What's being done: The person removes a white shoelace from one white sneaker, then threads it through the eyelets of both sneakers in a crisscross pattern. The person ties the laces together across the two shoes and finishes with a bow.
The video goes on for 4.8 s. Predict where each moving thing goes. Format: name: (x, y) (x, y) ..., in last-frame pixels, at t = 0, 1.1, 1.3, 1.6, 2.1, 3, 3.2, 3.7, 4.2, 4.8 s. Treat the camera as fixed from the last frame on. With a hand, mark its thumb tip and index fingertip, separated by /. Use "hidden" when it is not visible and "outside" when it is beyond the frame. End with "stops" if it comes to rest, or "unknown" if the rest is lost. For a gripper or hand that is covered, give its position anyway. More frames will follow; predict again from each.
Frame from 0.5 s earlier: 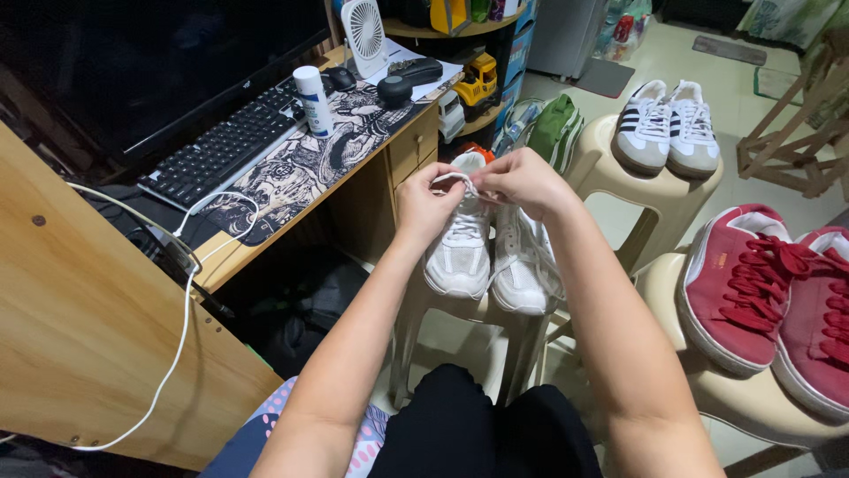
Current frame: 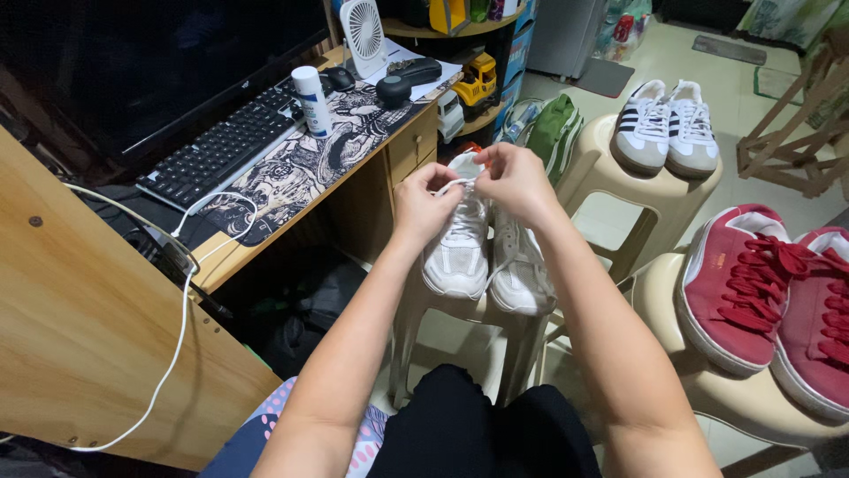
white laced sneaker: (459, 239) (462, 213) (459, 211) (461, 212) (468, 224) stops
white unlaced sneaker: (521, 259) (533, 233) (539, 240) (559, 255) stops
loose white shoelace: (515, 252) (515, 252) (515, 252) (515, 252) (588, 279) (503, 346) (410, 385) (484, 366) (500, 358) (491, 363)
left hand: (457, 186)/(455, 181) (474, 278)/(457, 221) (472, 278)/(451, 222) (502, 278)/(496, 273) (462, 248)/(474, 238) (434, 268)/(437, 260) (397, 238)/(395, 230) (488, 269)/(492, 263) (495, 253)/(501, 243) (505, 250)/(510, 249)
right hand: (481, 183)/(482, 164) (505, 289)/(562, 235) (505, 296)/(562, 249) (561, 284)/(573, 263) (598, 292)/(602, 278) (539, 325)/(536, 307) (499, 391)/(486, 374) (513, 259)/(505, 249) (505, 281)/(507, 269) (530, 241)/(525, 234)

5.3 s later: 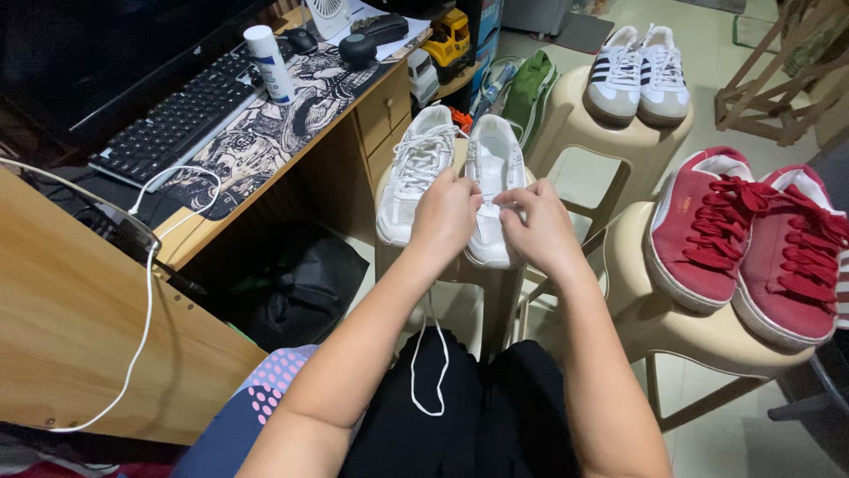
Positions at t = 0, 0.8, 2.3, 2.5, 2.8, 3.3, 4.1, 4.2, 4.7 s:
loose white shoelace: (431, 312) (430, 312) (434, 313) (435, 313) (436, 314) (449, 293) (464, 239) (479, 216) (472, 216)
left hand: (481, 200)/(476, 197) (487, 205)/(483, 202) (510, 199)/(505, 189) (508, 191)/(505, 183) (505, 191)/(502, 185) (514, 175)/(518, 170) (507, 176)/(524, 180) (509, 179)/(524, 185) (515, 158)/(521, 159)
right hand: (504, 214)/(500, 202) (502, 213)/(503, 206) (528, 181)/(526, 181) (532, 180)/(531, 175) (515, 202)/(519, 196) (524, 163)/(525, 159) (544, 88)/(544, 86) (552, 72)/(549, 72) (593, 114)/(584, 122)

